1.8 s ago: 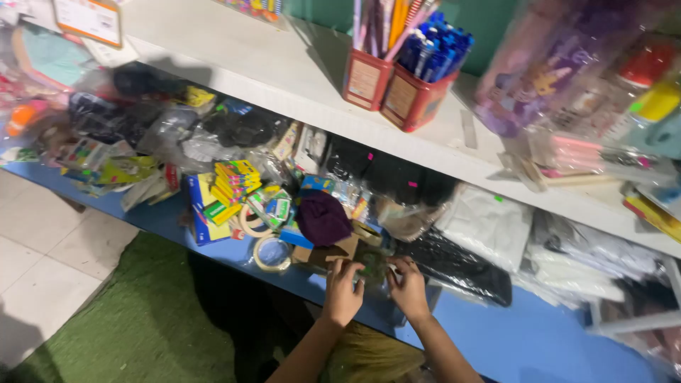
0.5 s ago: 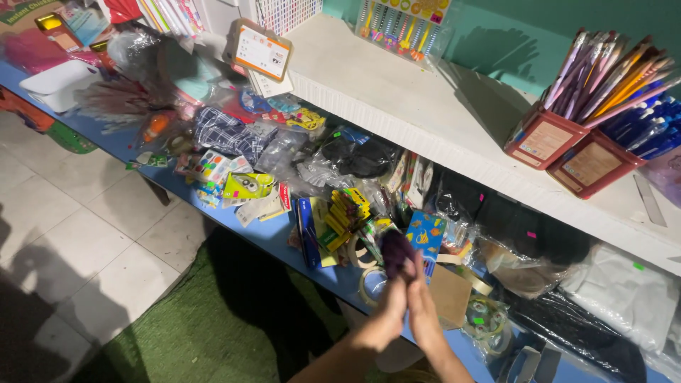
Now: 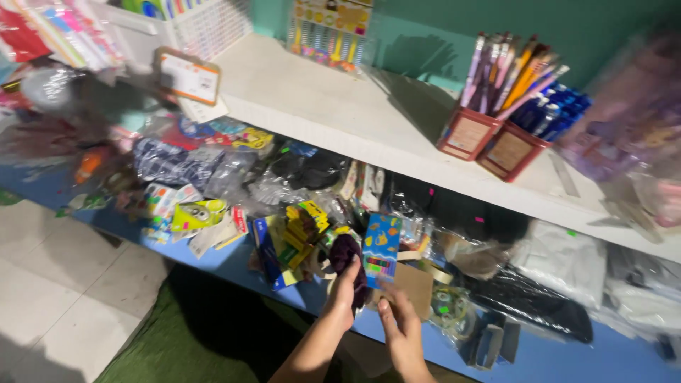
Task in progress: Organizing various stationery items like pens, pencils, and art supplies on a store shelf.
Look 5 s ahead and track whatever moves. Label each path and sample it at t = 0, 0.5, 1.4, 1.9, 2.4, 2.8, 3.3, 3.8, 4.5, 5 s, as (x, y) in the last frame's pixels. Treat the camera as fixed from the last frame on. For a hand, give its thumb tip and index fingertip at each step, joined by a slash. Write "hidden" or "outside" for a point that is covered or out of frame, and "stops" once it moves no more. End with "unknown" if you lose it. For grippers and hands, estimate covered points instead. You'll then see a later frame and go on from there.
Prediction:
dark purple cloth: (347, 264) (429, 290) (385, 258) (305, 232) (230, 207) (173, 188) (165, 108) stops
red tin holder with gold interior: (5, 95) (5, 95) (5, 95) (5, 95) (5, 95) (5, 95) (5, 95) (5, 95) (19, 85) (41, 82)
left hand: (355, 259)/(367, 264) (445, 297)/(458, 294) (335, 321)/(336, 311) (190, 277)/(196, 272) (98, 247)/(105, 241) (59, 229)/(67, 226) (32, 171)/(34, 162) (3, 124)/outside (33, 97)/(30, 83) (78, 83)/(73, 86)
right hand: (379, 303)/(374, 287) (451, 293)/(435, 288) (373, 279)/(385, 255) unknown

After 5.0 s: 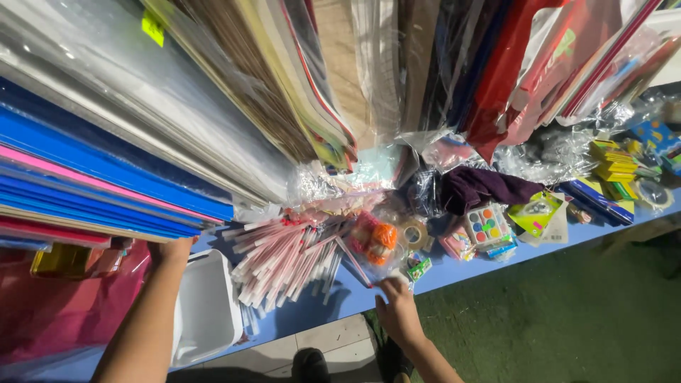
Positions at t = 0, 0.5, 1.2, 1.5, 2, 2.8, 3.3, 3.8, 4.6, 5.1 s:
red tin holder with gold interior: (205, 268) (301, 248) (383, 288) (388, 294) (395, 276) stops
single red-capped pen: (354, 262) (354, 262) (354, 262) (369, 253) (397, 237) (403, 239) (408, 240) (406, 236) (403, 237) (403, 254)
left hand: (194, 222)/(188, 230) (289, 276)/(303, 261) (383, 320)/(395, 300) (392, 327)/(405, 307) (380, 296)/(383, 280) (323, 255)/(312, 228) (346, 281)/(340, 263) (343, 312)/(336, 291) (336, 293)/(330, 277) (318, 255)/(311, 225)
right hand: (377, 295)/(376, 282) (418, 243)/(429, 218) (399, 276)/(396, 256) (397, 262)/(392, 245) (405, 251)/(400, 232) (384, 262)/(390, 257) (418, 226)/(408, 227) (417, 221)/(405, 222) (395, 257)/(395, 255) (391, 289)/(384, 275)

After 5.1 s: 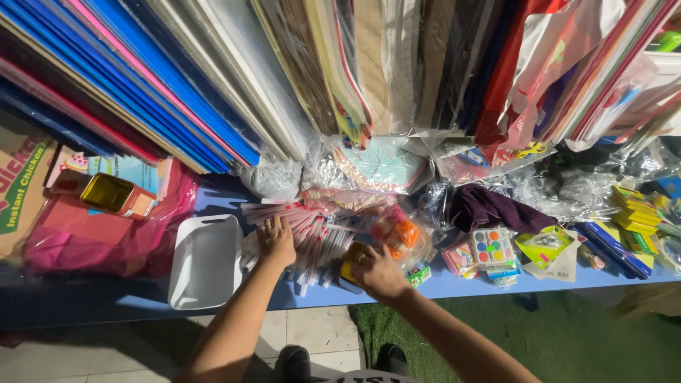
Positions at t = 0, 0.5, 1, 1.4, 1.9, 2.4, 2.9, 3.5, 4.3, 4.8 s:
single red-capped pen: (368, 246) (367, 263) (367, 263) (367, 263) (367, 263) hidden hidden hidden hidden hidden
bunch of red-capped pens: (293, 223) (299, 222) (298, 223) (282, 231) (293, 243) (318, 265) (308, 256) (303, 248) (324, 220) (390, 215)
left hand: (288, 248)/(283, 218) (286, 240)/(281, 217) (282, 240)/(280, 219) (289, 241)/(282, 217) (310, 251)/(302, 238) (326, 282)/(322, 262) (317, 280)/(310, 257) (306, 277)/(306, 255) (337, 244)/(330, 226) (401, 248)/(390, 220)
right hand: (355, 279)/(349, 265) (342, 299)/(333, 285) (314, 327)/(304, 306) (300, 274)/(290, 281) (320, 243)/(296, 249) (335, 209)/(327, 214) (313, 218)/(309, 215) (341, 171)/(338, 167) (353, 200)/(354, 188) (385, 210)/(395, 196)

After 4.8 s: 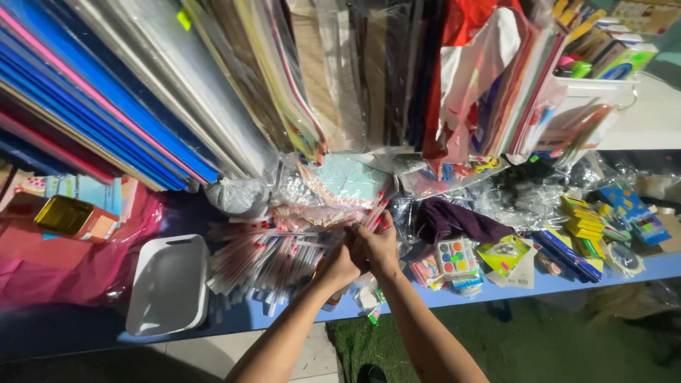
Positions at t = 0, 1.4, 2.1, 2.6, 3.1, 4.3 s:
red tin holder with gold interior: (334, 297) (335, 285) (328, 287) (331, 285) stops
bunch of red-capped pens: (364, 229) (352, 245) (335, 260) (337, 265) stops
small bunch of red-capped pens: hidden hidden hidden (251, 230) (249, 231) (230, 203)
left hand: (374, 261)/(363, 234) (321, 266)/(322, 252) (308, 255)/(310, 240) (256, 240)/(239, 222) (252, 241)/(243, 217) (242, 204)/(233, 191)
right hand: (358, 224)/(368, 211) (342, 239)/(356, 224) (322, 258)/(343, 235) (337, 294)/(351, 270) (318, 321)/(310, 300) (305, 307)/(302, 291)

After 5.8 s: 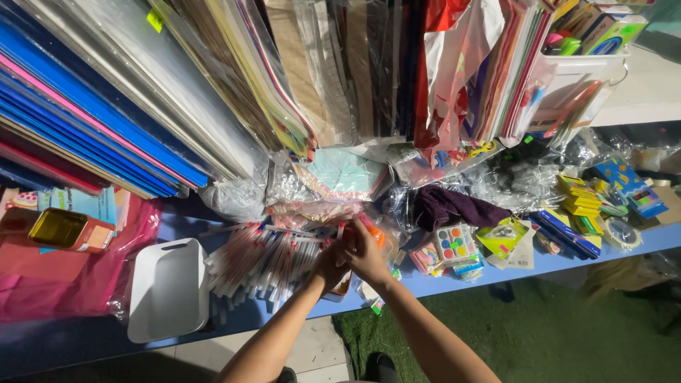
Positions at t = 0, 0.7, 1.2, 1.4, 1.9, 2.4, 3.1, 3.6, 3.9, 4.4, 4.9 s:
red tin holder with gold interior: (339, 283) (339, 283) (339, 283) (339, 283) (339, 283) (336, 279) (340, 269) stops
small bunch of red-capped pens: (343, 236) (332, 254) (338, 252) (337, 257) (337, 253) hidden hidden hidden hidden hidden hidden
bunch of red-capped pens: hidden hidden hidden hidden hidden (243, 248) (245, 251) (249, 235) (250, 227) (243, 229) (290, 248)
left hand: (355, 260)/(350, 246) (340, 271)/(325, 250) (349, 267)/(338, 244) (330, 249)/(335, 239) (349, 264)/(347, 244) (258, 246)/(243, 226) (259, 259)/(235, 226) (255, 246)/(242, 227) (248, 235)/(241, 221) (256, 216)/(243, 208) (305, 246)/(304, 242)
right hand: (336, 245)/(343, 228) (333, 261)/(332, 242) (338, 280)/(349, 239) (339, 277)/(344, 242) (336, 274)/(340, 231) (321, 303)/(318, 276) (315, 315)/(307, 280) (318, 316)/(306, 281) (319, 317)/(307, 282) (302, 275)/(297, 263) (333, 237)/(316, 242)

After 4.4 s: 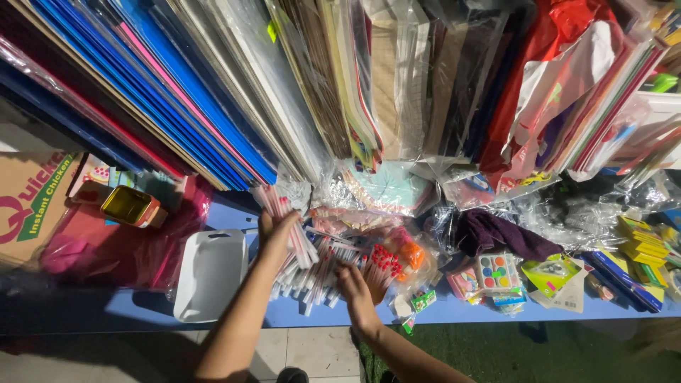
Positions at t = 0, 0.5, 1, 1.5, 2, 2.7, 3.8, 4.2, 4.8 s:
bunch of red-capped pens: (285, 226) (328, 250) (314, 260) (276, 275) (370, 250) (380, 254) (370, 272) (366, 264) (379, 257)
left hand: (299, 214)/(286, 205) (344, 250)/(342, 246) (333, 262)/(331, 256) (287, 275)/(290, 268) (379, 272)/(371, 251) (389, 278)/(365, 240) (377, 282)/(364, 250) (376, 279)/(363, 248) (323, 263)/(313, 242)
right hand: (338, 278)/(334, 265) (373, 245)/(355, 248) (347, 271)/(346, 257) (315, 257)/(320, 238) (351, 245)/(360, 218) (367, 253)/(373, 241) (355, 283)/(371, 251) (352, 283)/(377, 241) (370, 279)/(377, 264)

